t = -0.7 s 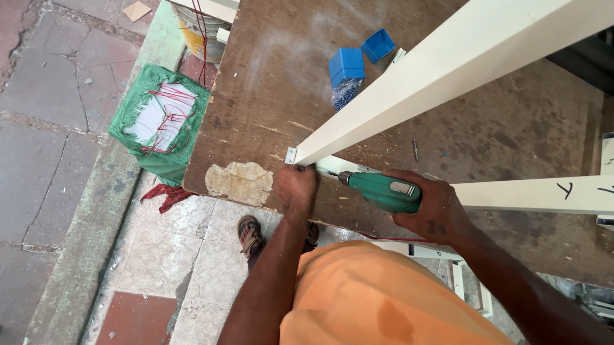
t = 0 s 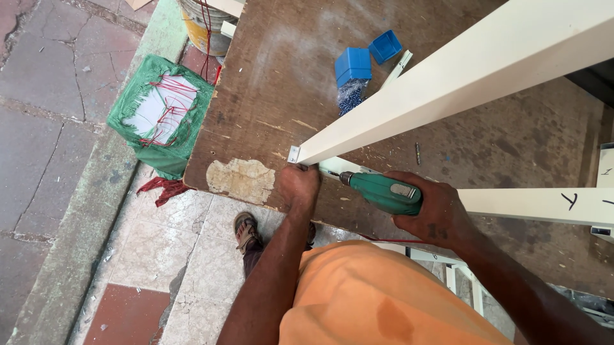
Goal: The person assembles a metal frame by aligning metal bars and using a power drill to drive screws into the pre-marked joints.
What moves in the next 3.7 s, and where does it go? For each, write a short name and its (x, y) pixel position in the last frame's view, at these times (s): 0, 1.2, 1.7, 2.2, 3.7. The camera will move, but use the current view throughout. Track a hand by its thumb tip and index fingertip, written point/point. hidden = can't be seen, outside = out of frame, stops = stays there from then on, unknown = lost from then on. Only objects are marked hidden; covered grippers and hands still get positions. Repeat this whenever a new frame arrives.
green power drill: (384, 192) (369, 190) (386, 191) (389, 184) (372, 172)
right hand: (397, 220)/(390, 175) (379, 217)/(365, 173) (397, 213)/(401, 186) (400, 209)/(410, 185) (387, 195)/(382, 154)

